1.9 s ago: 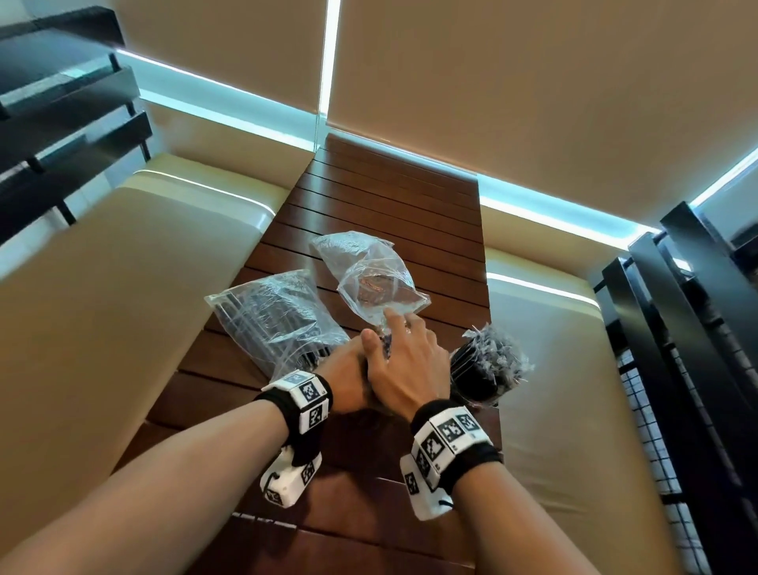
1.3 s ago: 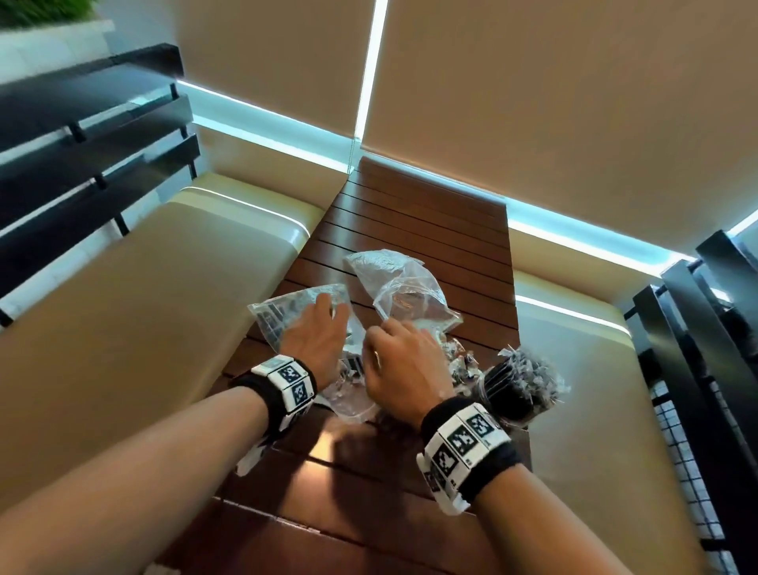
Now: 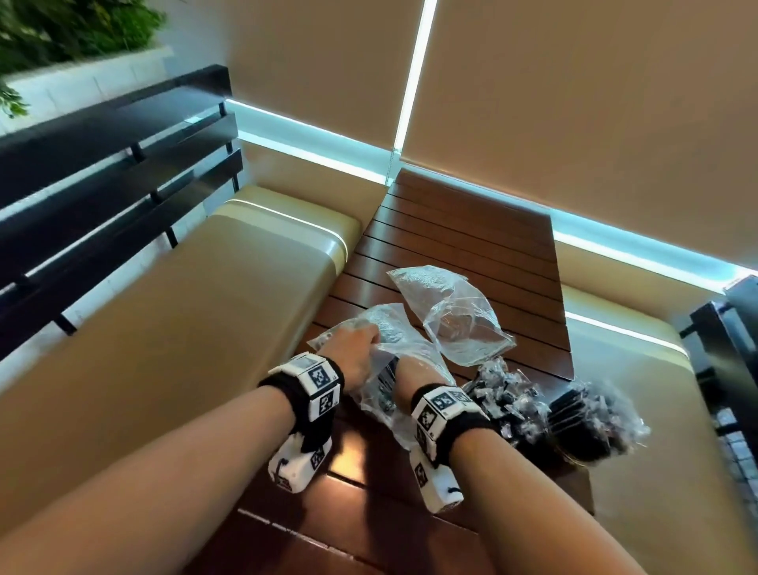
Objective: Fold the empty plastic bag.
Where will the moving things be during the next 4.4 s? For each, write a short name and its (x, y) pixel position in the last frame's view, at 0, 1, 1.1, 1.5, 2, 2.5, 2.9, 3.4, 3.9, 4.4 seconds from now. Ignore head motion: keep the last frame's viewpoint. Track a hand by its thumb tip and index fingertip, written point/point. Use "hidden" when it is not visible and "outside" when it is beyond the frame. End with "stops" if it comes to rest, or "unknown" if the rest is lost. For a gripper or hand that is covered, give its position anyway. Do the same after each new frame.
clear plastic bag of black straws: (385, 350) (405, 377) (413, 380) (391, 359) stops
bunch of wrapped black straws: (388, 373) (423, 363) (445, 353) (473, 274) (461, 284) (498, 332) (495, 326) (486, 324) (506, 382) (519, 388)
left hand: (364, 355)/(374, 347) (382, 339)/(384, 339) (385, 333)/(387, 336) (483, 351)/(485, 307) (510, 232)/(486, 256) (546, 299)/(528, 318) (540, 298)/(519, 315) (524, 296)/(511, 311) (541, 379)/(527, 380) (500, 388)/(512, 381)
right hand: (396, 372)/(396, 361) (460, 382)/(458, 373) (493, 370)/(489, 361) (510, 326)/(516, 318) (463, 401)/(504, 349) (486, 408)/(511, 372) (489, 409)/(511, 370) (486, 415)/(509, 365) (481, 415)/(507, 377) (489, 389)/(497, 393)

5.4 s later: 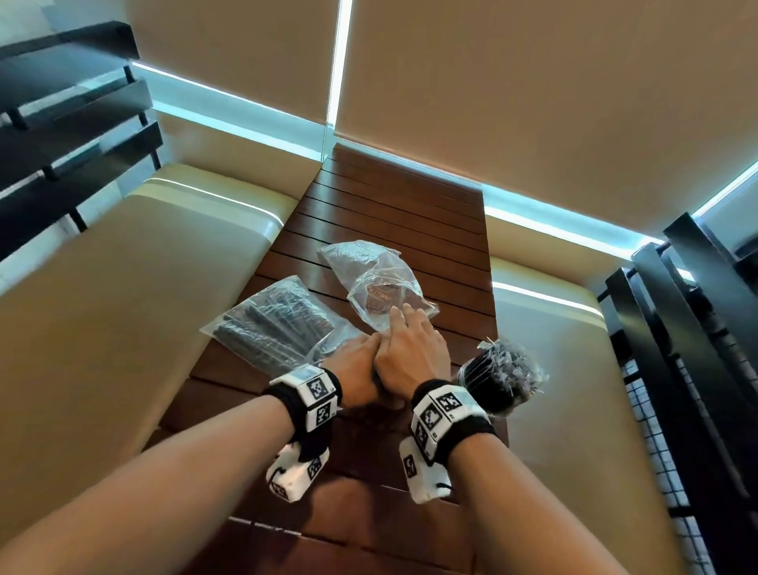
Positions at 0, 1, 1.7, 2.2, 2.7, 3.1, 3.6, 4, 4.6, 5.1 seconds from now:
clear plastic bag of black straws: (282, 328) (308, 332) (301, 332) (299, 347) (267, 327) stops
bunch of wrapped black straws: hidden hidden (310, 347) (319, 327) (375, 251) (355, 281) (378, 275) (363, 274) (384, 278) (411, 319)
left hand: (399, 393)/(391, 339) (297, 338)/(315, 327) (279, 329)/(302, 320) (298, 319)/(311, 309) (365, 320)/(375, 279) (373, 200)/(354, 229) (427, 223)/(399, 246) (400, 218)/(378, 238) (426, 248)/(409, 268) (442, 320)/(416, 282)
right hand: (387, 331)/(394, 307) (310, 351)/(311, 352) (319, 364)/(322, 358) (343, 345)/(347, 344) (393, 294)/(408, 300) (364, 359)/(397, 316) (394, 358)/(420, 326) (405, 361)/(423, 331) (390, 364)/(423, 324) (384, 366)/(411, 331)

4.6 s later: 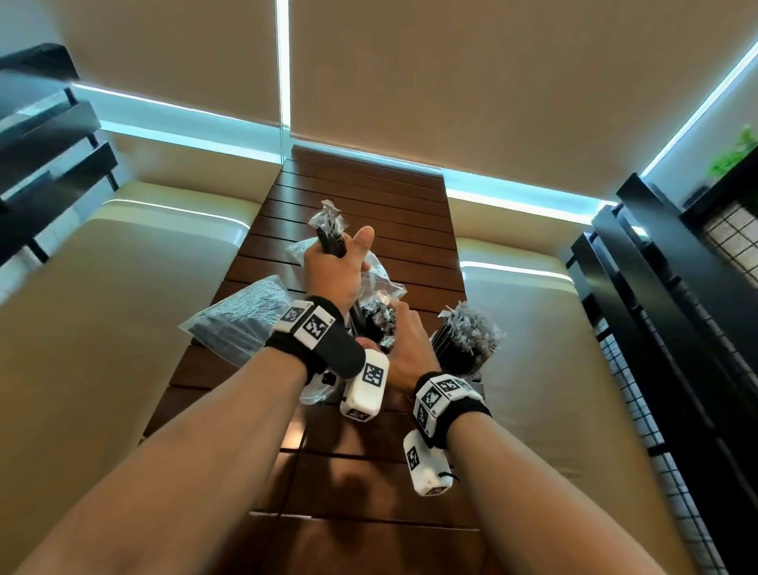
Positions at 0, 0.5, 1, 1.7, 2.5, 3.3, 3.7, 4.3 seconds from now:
clear plastic bag of black straws: (246, 322) (246, 322) (246, 322) (246, 322) (246, 322) (243, 327) (253, 341) (256, 340)
bunch of wrapped black straws: (338, 261) (370, 297) hidden hidden hidden hidden hidden hidden
left hand: (373, 228)/(359, 249) (398, 294)/(371, 263) (406, 316)/(389, 273) (399, 321)/(381, 290) (337, 328)/(337, 336) (265, 333)/(265, 328) (246, 341)/(257, 339) (244, 334)/(255, 340)
right hand: (357, 343)/(386, 302) (352, 346)/(376, 311) (345, 345)/(380, 284) (346, 356)/(360, 300) (348, 353)/(354, 344) (279, 360)/(279, 349) (264, 357)/(269, 341) (276, 373)/(280, 358)

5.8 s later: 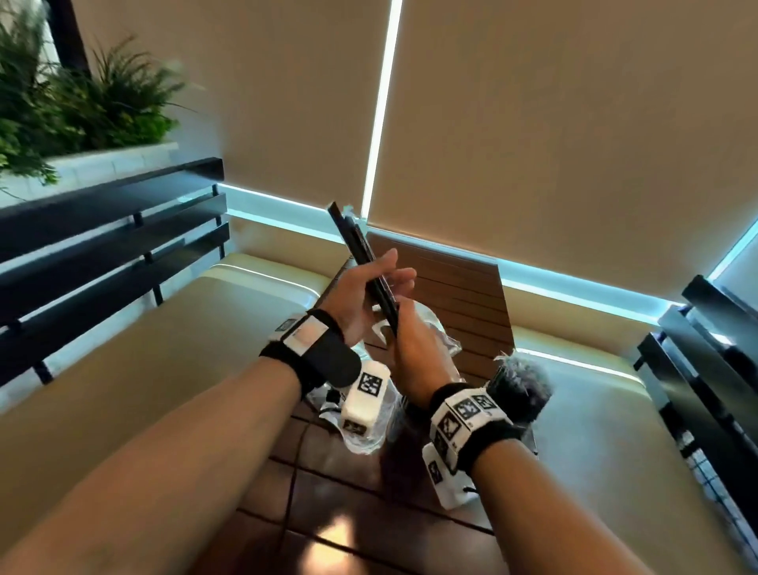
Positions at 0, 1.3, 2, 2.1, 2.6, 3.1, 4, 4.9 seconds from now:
bunch of wrapped black straws: (366, 266) (409, 313) (413, 318) (411, 318) (413, 325) (432, 338) hidden hidden
left hand: (406, 261)/(402, 270) (449, 299)/(424, 317) (446, 303)/(425, 319) (443, 303)/(423, 320) (449, 324)/(419, 332) (460, 362)/(434, 363) (462, 368)/(457, 351) (457, 371)/(437, 345)
right hand: (381, 333)/(384, 307) (404, 397)/(440, 367) (416, 399)/(437, 356) (398, 401)/(431, 354) (410, 396)/(435, 360) (406, 398)/(434, 362) (402, 402)/(428, 365) (402, 407)/(431, 353)

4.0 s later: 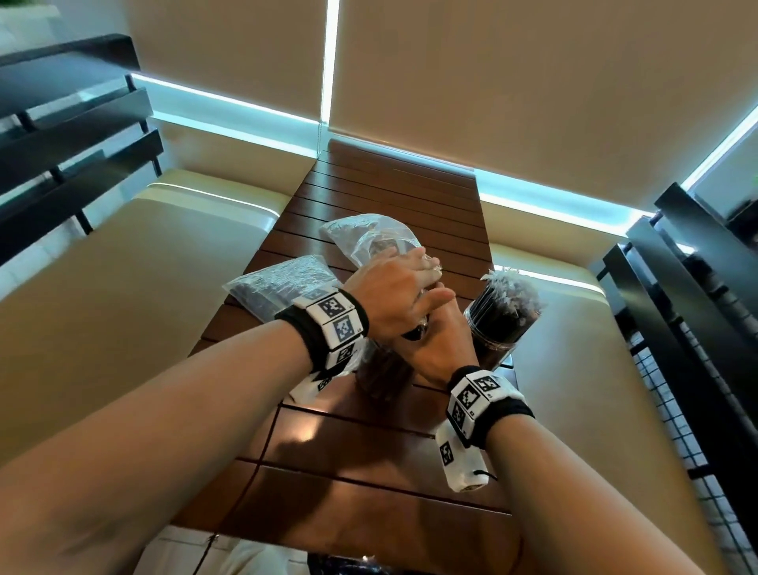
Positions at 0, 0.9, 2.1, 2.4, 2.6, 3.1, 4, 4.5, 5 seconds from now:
clear plastic bag of black straws: (284, 290) (284, 290) (294, 304) (281, 299) (285, 298) (280, 297) (268, 291) stops
bunch of wrapped black straws: hidden hidden hidden hidden (289, 321) (289, 305) (319, 210) (344, 229) (367, 223)
left hand: (450, 291)/(442, 271) (444, 294)/(418, 265) (288, 286)/(314, 278) (277, 291)/(302, 289) (270, 295)/(298, 288) (277, 279)/(300, 274) (349, 203)/(353, 213) (352, 206)/(357, 203) (382, 223)/(384, 208)
right hand: (381, 332)/(409, 289) (382, 336)/(412, 274) (292, 331)/(314, 315) (256, 332)/(291, 343) (278, 343)/(294, 347) (297, 324)/(299, 325) (339, 269)/(354, 263) (373, 328)/(396, 279) (388, 319)/(402, 276)

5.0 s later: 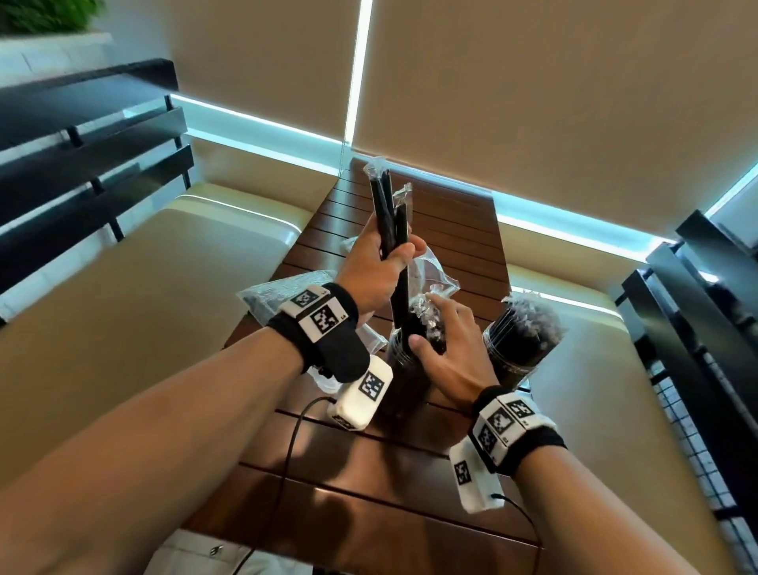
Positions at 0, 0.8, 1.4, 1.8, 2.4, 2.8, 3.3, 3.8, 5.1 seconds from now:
clear plastic bag of black straws: (290, 302) (290, 302) (290, 302) (290, 302) (290, 302) (290, 302) (290, 302) (290, 302) (300, 314)
bunch of wrapped black straws: (393, 243) (440, 279) (428, 284) (426, 283) (435, 277) hidden hidden hidden hidden
left hand: (409, 244)/(410, 230) (453, 290)/(458, 288) (453, 308)/(445, 298) (445, 307)/(438, 293) (472, 282)/(471, 210) (471, 318)/(470, 285) (470, 324)/(449, 279) (452, 297)/(434, 267) (288, 313)/(315, 313)
right hand: (409, 337)/(424, 296) (407, 346)/(428, 295) (405, 354)/(420, 308) (404, 351)/(424, 310) (400, 355)/(426, 313) (401, 355)/(428, 314) (407, 351)/(438, 288) (394, 363)/(434, 300) (306, 340)/(316, 357)

